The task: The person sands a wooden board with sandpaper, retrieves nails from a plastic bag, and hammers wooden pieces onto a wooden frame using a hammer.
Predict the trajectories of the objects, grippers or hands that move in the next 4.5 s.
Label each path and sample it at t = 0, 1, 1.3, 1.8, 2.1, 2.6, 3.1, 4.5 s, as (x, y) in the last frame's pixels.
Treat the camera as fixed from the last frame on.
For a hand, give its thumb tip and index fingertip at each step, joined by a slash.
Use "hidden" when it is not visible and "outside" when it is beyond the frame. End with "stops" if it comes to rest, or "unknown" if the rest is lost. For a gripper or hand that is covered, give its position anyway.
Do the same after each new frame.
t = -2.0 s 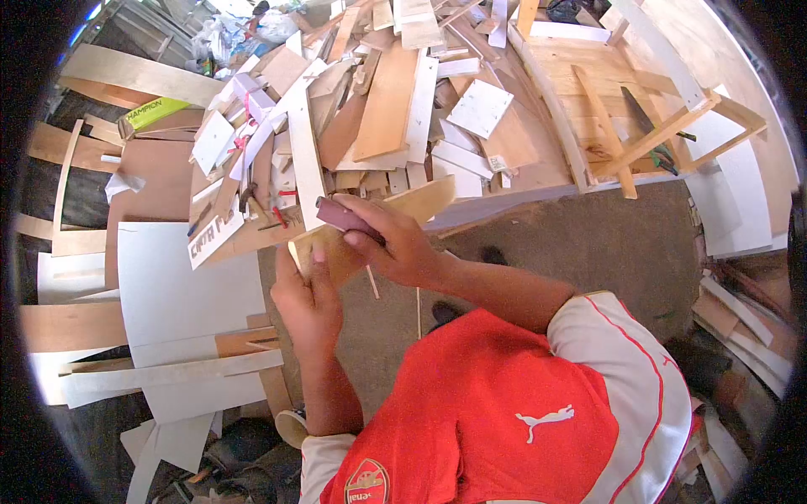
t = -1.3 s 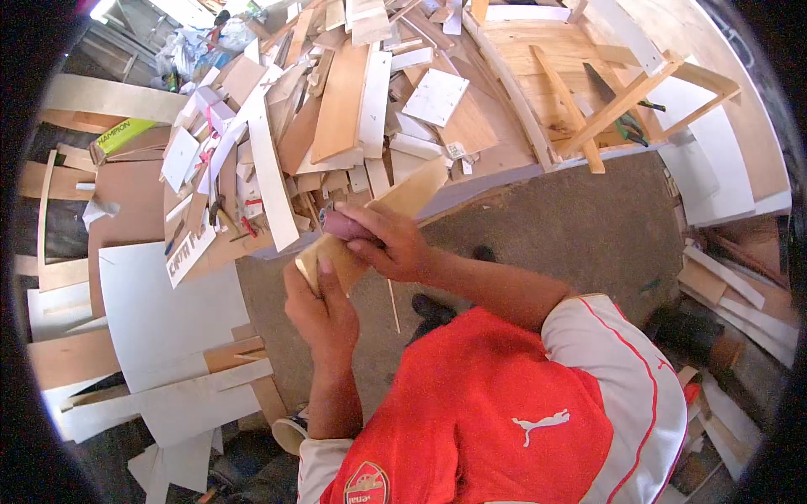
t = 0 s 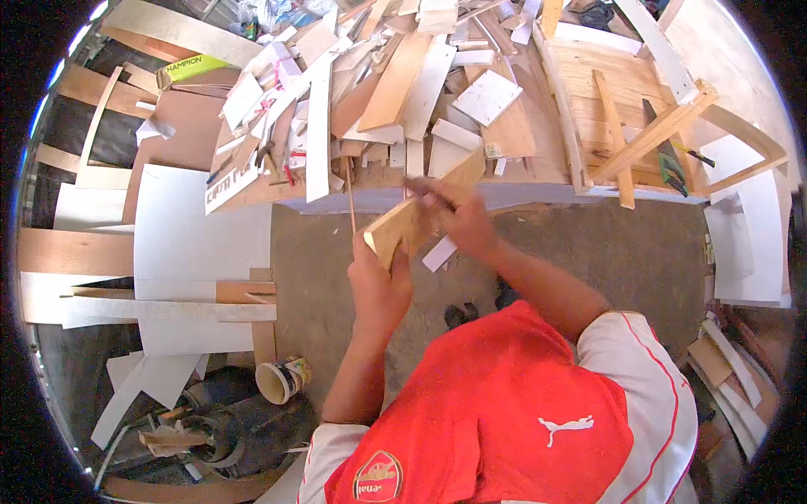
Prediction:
light wooden board: (416, 214) (396, 214) (401, 202) (395, 195) (392, 188) (396, 189) (395, 192) (388, 202)
folded reddish sandpaper: (426, 192) (437, 170) (442, 160) (450, 155) (442, 158) (425, 158) (442, 157) (450, 168)
left hand: (399, 245)/(377, 227) (364, 243)/(346, 235) (362, 240)/(342, 233) (348, 237)/(329, 231) (345, 225)/(324, 221) (346, 225)/(317, 222) (347, 228)/(324, 226) (325, 234)/(298, 234)
right hand: (424, 202)/(410, 186) (441, 176)/(434, 168) (444, 169)/(438, 162) (455, 149)/(452, 157) (451, 161)/(449, 155) (432, 162)/(427, 157) (444, 158)/(442, 155) (453, 167)/(454, 160)

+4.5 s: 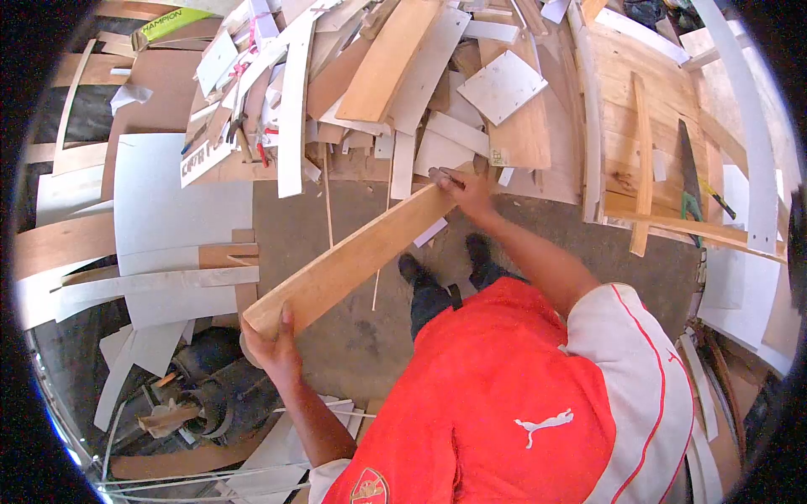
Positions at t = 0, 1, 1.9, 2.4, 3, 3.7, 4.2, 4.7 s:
light wooden board: (359, 257) (358, 251) (361, 250) (360, 254) (361, 257) (362, 266) (367, 258) (385, 251)
folded reddish sandpaper: (444, 178) (461, 167) (454, 167) (455, 166) (465, 162) (447, 184) (459, 184) (490, 188)
left hand: (286, 308)/(258, 300) (282, 303)/(260, 296) (281, 300)/(259, 293) (281, 307)/(260, 298) (285, 312)/(262, 303) (303, 326)/(277, 303) (249, 316)/(267, 306) (253, 340)/(274, 314)
right hand: (448, 178)/(451, 167) (458, 167)/(461, 162) (456, 170)/(460, 164) (450, 169)/(448, 165) (458, 163)/(462, 160) (449, 188)/(453, 191) (462, 191)/(462, 190) (481, 190)/(479, 184)

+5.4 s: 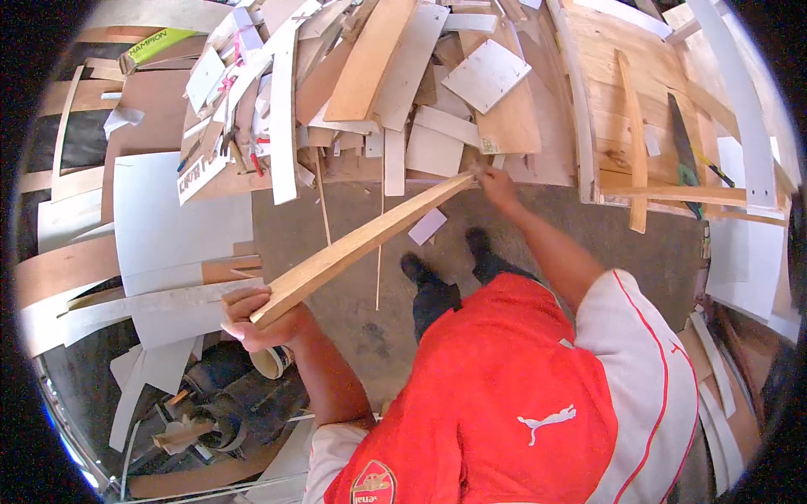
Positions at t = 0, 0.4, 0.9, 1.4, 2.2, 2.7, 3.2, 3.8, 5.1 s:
light wooden board: (363, 239) (347, 248) (324, 277) (309, 295) (320, 283) (343, 257) (359, 235) (363, 222) (364, 226)
folded reddish sandpaper: (480, 174) (437, 191) (344, 255) (364, 252) (414, 222) (416, 209) (482, 177) (464, 177) (465, 174)
left hand: (234, 327)/(259, 303) (232, 326)/(261, 299) (250, 305)/(259, 298) (243, 316)/(262, 301) (234, 312)/(257, 294) (230, 311)/(255, 281) (232, 296)/(246, 272) (210, 301)/(251, 267) (216, 306)/(252, 271)
right hand: (471, 169)/(470, 169) (436, 197)/(431, 194) (360, 260)/(350, 243) (356, 267)/(355, 240) (407, 231)/(406, 210) (425, 218)/(420, 198) (478, 178)/(477, 172) (471, 176)/(470, 172) (471, 176)/(469, 172)

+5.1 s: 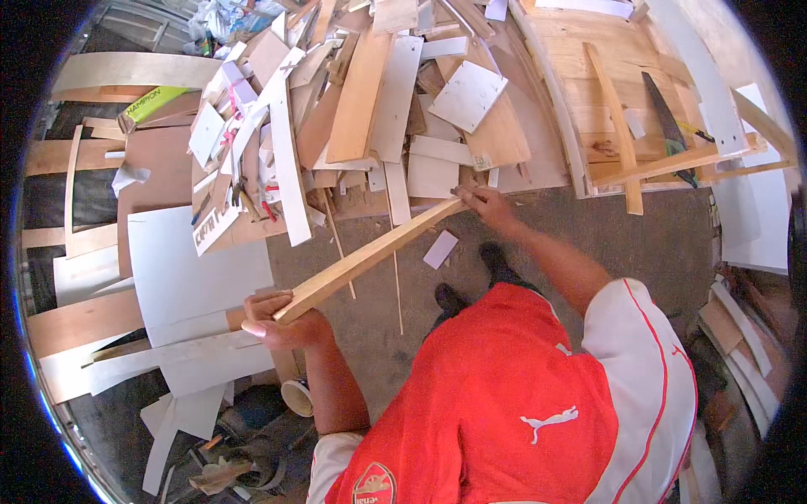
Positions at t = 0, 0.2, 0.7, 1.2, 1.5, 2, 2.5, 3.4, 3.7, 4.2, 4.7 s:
light wooden board: (375, 249) (379, 252) (376, 254) (385, 260) (383, 259) (384, 264) (386, 259) (393, 272) (415, 288) (506, 341) (624, 376)
folded reddish sandpaper: (463, 193) (481, 184) (459, 194) (480, 186) (474, 189) (474, 186) (465, 189) (493, 192) (521, 204) (619, 284) (700, 340)
left hand: (253, 330)/(281, 300) (258, 338)/(284, 305) (260, 328)/(284, 307) (264, 338)/(293, 315) (266, 341)/(290, 316) (265, 352)/(298, 318) (263, 340)/(291, 319) (259, 336)/(262, 325) (283, 352)/(288, 344) (367, 349)/(374, 342) (550, 340)/(538, 325)
right hand: (468, 193)/(467, 190) (479, 184)/(478, 183) (465, 195)/(466, 193) (475, 185)/(476, 186) (472, 189)/(468, 189) (467, 187)/(469, 188) (468, 189)/(471, 188) (491, 187)/(494, 202) (523, 201)/(522, 202) (622, 287)/(616, 282) (699, 346)/(699, 341)

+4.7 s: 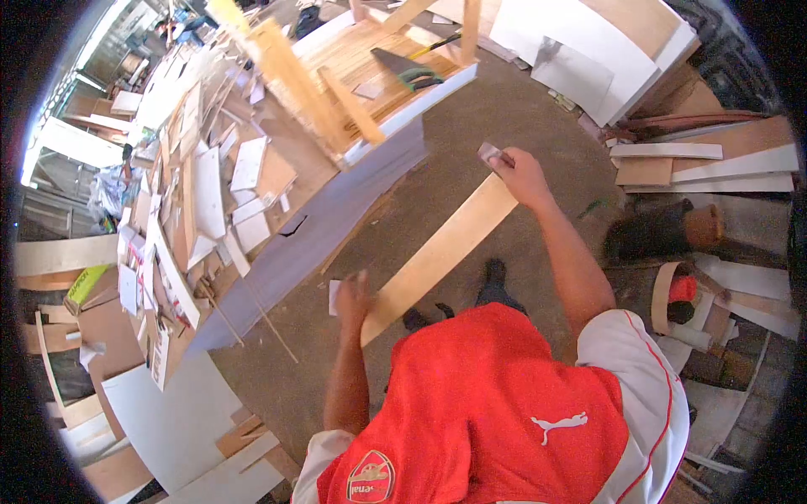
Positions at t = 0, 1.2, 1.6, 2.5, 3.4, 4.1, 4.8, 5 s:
light wooden board: (439, 255) (534, 113) (544, 82) (511, 19) outside (362, 8) (343, 28) (341, 40)
folded reddish sandpaper: (493, 156) (565, 75) (569, 52) outside outside outside (341, 23) (345, 23)
left hand: (366, 281)/(354, 278) (533, 107)/(522, 124) (546, 77)/(536, 92) (510, 19)/(506, 31) outside (355, 3)/(354, 9) (352, 22)/(351, 31) (353, 33)/(350, 44)
right hand: (491, 160)/(501, 160) (569, 79)/(571, 76) (572, 54)/(575, 53) outside outside outside (346, 21)/(342, 23) (348, 21)/(339, 24)

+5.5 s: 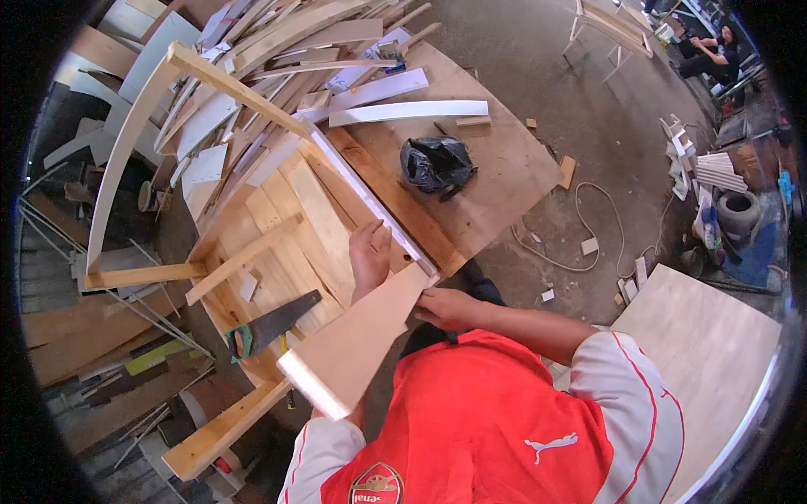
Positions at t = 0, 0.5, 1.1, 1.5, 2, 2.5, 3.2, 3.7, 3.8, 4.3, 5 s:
small bunch of nails: hidden hidden hidden hidden (443, 150) (433, 157) (432, 165) (434, 164) (435, 164) (438, 163) (442, 368)
left hand: (389, 231)/(381, 223) (415, 312)/(417, 314) (466, 181)/(457, 173) (452, 186)/(428, 185) (449, 172)/(433, 174) (430, 157)/(428, 164) (429, 165)/(427, 173) (443, 182)/(437, 177) (444, 183)/(437, 178) (441, 167)/(432, 162) (451, 376)/(447, 374)
right hand: (418, 317)/(411, 303) (446, 289)/(434, 282) (441, 167)/(442, 167) (445, 166)/(437, 164) (441, 153)/(440, 150) (438, 152)/(440, 154) (444, 146)/(436, 151) (441, 160)/(438, 157) (439, 160)/(437, 157) (445, 162)/(441, 163) (442, 367)/(436, 363)

